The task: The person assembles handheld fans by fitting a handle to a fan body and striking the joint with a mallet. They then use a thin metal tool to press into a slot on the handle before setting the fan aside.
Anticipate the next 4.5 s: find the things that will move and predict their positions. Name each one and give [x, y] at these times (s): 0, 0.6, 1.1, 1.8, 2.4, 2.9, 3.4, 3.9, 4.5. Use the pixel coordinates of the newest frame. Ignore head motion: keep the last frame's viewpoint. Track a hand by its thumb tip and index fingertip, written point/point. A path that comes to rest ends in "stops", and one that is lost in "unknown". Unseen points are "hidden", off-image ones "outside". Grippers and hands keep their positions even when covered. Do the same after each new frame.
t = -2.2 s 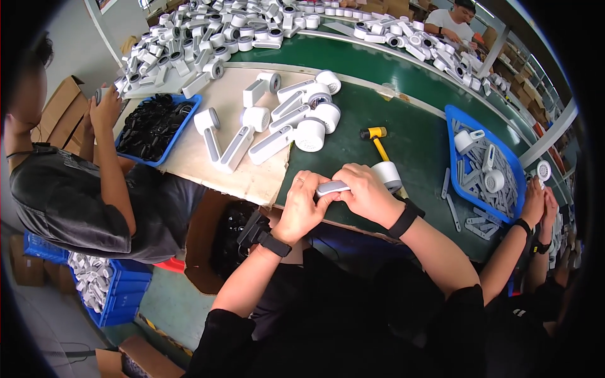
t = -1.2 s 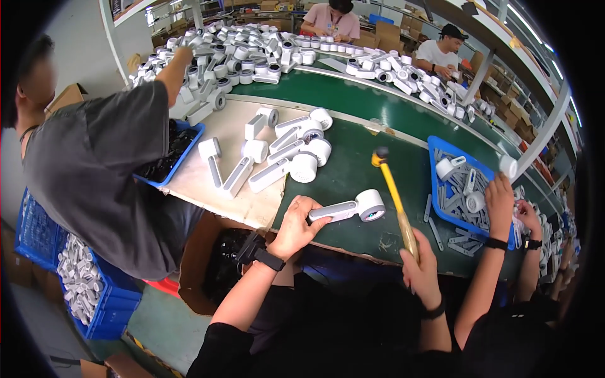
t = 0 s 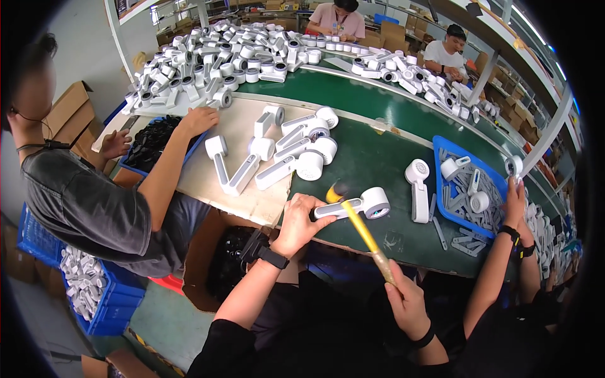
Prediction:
yellow-handled mallet: [362, 230] [351, 234] [344, 238] [391, 223] [364, 229] [357, 232] [341, 239] [377, 221] [422, 215]
white handheld fan: [353, 206] [354, 207] [353, 206] [356, 208] [342, 205] [344, 203] [345, 202] [350, 198] [308, 134]
left hand: [332, 221]/[323, 208] [329, 223]/[320, 209] [330, 220]/[319, 207] [331, 214]/[326, 205] [324, 220]/[317, 209] [325, 219]/[319, 209] [326, 219]/[315, 204] [329, 213]/[329, 197] [297, 151]/[293, 138]
right hand: [387, 286]/[391, 261] [383, 285]/[384, 260] [380, 289]/[380, 263] [405, 286]/[410, 261] [394, 285]/[397, 258] [386, 285]/[388, 262] [379, 289]/[379, 266] [396, 275]/[400, 252] [424, 269]/[434, 248]

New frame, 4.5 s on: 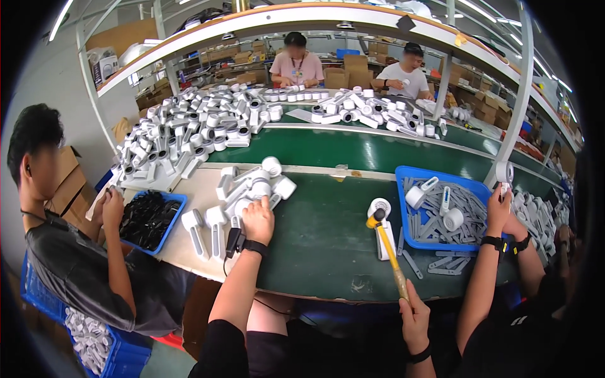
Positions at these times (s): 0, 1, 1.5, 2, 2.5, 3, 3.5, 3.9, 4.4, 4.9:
yellow-handled mallet: [390, 253] [396, 257] [341, 265] [331, 273] [321, 277] [319, 278] [344, 272] [354, 269] [332, 271] [336, 256]
white handheld fan: [382, 227] [374, 224] [323, 252] [320, 253] [320, 253] [322, 253] [321, 253] [307, 251] [297, 245] [305, 243]
left hand: [268, 213]/[263, 202] [368, 253]/[364, 230] [308, 266]/[300, 256] [309, 267]/[302, 259] [300, 271]/[292, 263] [302, 273]/[293, 262] [302, 270]/[293, 261] [284, 257]/[287, 248] [287, 262]/[275, 252] [299, 258]/[292, 253]
right hand: [402, 302]/[409, 281] [406, 304]/[413, 284] [370, 314]/[371, 289] [365, 318]/[364, 297] [362, 319]/[360, 296] [357, 320]/[356, 298] [373, 314]/[372, 293] [380, 318]/[381, 295] [367, 315]/[364, 292] [366, 302]/[366, 280]

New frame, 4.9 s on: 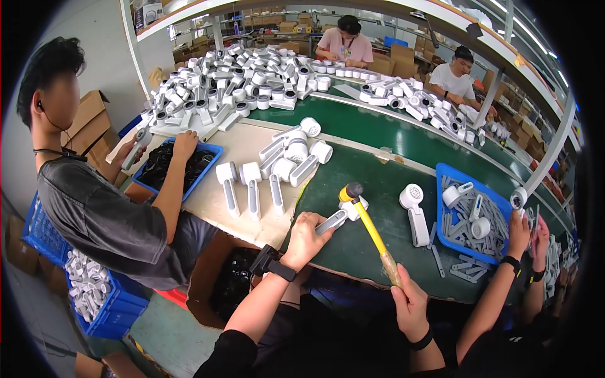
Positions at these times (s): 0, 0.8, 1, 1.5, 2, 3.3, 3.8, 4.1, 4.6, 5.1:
yellow-handled mallet: [374, 234] [343, 251] [342, 257] [370, 238] [438, 239] [393, 252] [385, 254] [379, 258] [367, 262] [393, 250]
white handheld fan: [341, 216] [341, 217] [342, 217] [343, 215] [315, 183] [330, 187] stops
white handheld fan: [415, 213] [415, 213] [415, 213] [415, 213] [415, 213] [376, 230] [373, 230] [367, 234] [367, 233] [356, 232]
left hand: [331, 231]/[324, 224] [321, 238]/[313, 227] [323, 239]/[313, 229] [323, 234]/[316, 224] [323, 222]/[315, 198] [355, 241]/[349, 233] [356, 243]/[349, 233] [345, 248]/[339, 237] [345, 249]/[336, 237] [335, 234]/[334, 226]
right hand: [394, 288]/[399, 265] [373, 300]/[374, 277] [374, 303]/[375, 280] [390, 285]/[395, 264] [437, 280]/[446, 263] [409, 304]/[416, 280] [402, 308]/[407, 288] [402, 307]/[406, 287] [397, 312]/[400, 289] [407, 309]/[412, 284]

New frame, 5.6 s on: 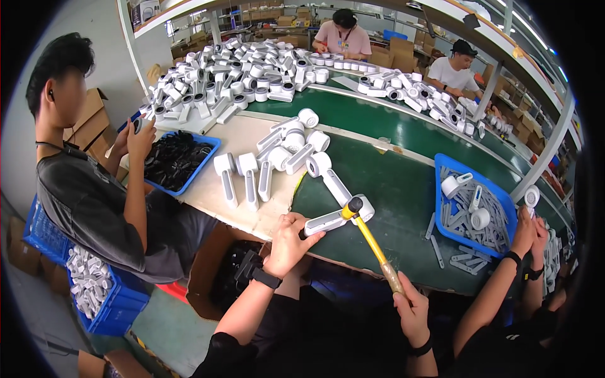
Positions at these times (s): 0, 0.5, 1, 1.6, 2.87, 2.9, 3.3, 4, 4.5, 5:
yellow-handled mallet: [373, 244] [382, 219] [365, 200] [365, 200] [365, 200] [365, 200] [380, 219] [376, 237] [362, 244] [338, 252]
white handheld fan: [341, 217] [340, 220] [323, 228] [319, 229] [338, 221] stops
right hand: [397, 295]/[403, 271] [401, 258]/[406, 239] [325, 230]/[326, 228] [320, 235]/[323, 231] [332, 231]/[332, 224] [331, 230]/[333, 224] [391, 263]/[400, 236] [386, 294]/[391, 269] [378, 296]/[381, 274] [368, 300]/[370, 276]

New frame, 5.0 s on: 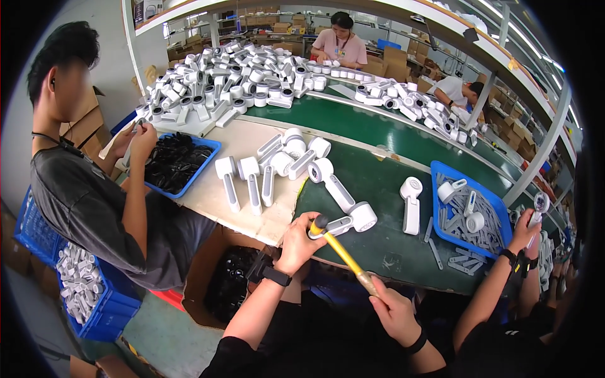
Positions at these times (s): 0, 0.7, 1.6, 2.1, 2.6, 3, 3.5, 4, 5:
yellow-handled mallet: [344, 255] [392, 236] [419, 239] [418, 241] [399, 255] [403, 252] [399, 257] [384, 262] [379, 255]
white handheld fan: [346, 223] [332, 218] [285, 192] stops
white handheld fan: [411, 203] [411, 203] [397, 193] [396, 201] [382, 234] [378, 235] stops
left hand: [329, 236]/[318, 217] [312, 231]/[306, 222] [386, 212]/[384, 183] [376, 215]/[370, 196] [360, 243]/[357, 230] [354, 246]/[350, 236] [356, 247]/[351, 237] [356, 247]/[350, 237] [348, 250]/[341, 240]
right hand: [373, 301]/[375, 277] [403, 286]/[410, 265] [418, 283]/[426, 268] [415, 288]/[423, 272] [408, 305]/[416, 283] [409, 305]/[418, 281] [413, 309]/[420, 286] [404, 308]/[408, 286] [401, 306]/[406, 281]

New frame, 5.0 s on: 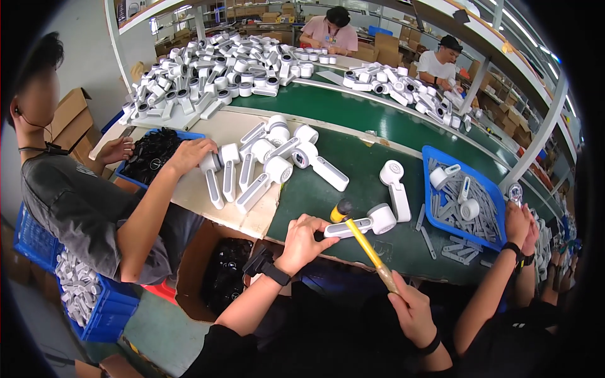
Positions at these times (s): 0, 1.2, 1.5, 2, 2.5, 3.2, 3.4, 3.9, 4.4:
yellow-handled mallet: [366, 246] [393, 246] [392, 246] [391, 245] [356, 241] [350, 230] [345, 232] [323, 243] [354, 224]
white handheld fan: [363, 224] [363, 225] [363, 225] [348, 218] [323, 211] [326, 211] stops
left hand: [336, 239]/[328, 229] [334, 241]/[328, 231] [333, 239]/[327, 229] [318, 225]/[321, 215] [309, 227]/[300, 214] [311, 226]/[303, 217] [310, 228]/[299, 213] [311, 227]/[292, 205] [308, 224]/[306, 207]
right hand: [392, 299]/[396, 273] [405, 295]/[412, 272] [408, 296]/[414, 273] [404, 298]/[408, 276] [385, 293]/[389, 267] [373, 282]/[375, 257] [372, 284]/[375, 259] [361, 291]/[360, 268] [378, 275]/[381, 252]

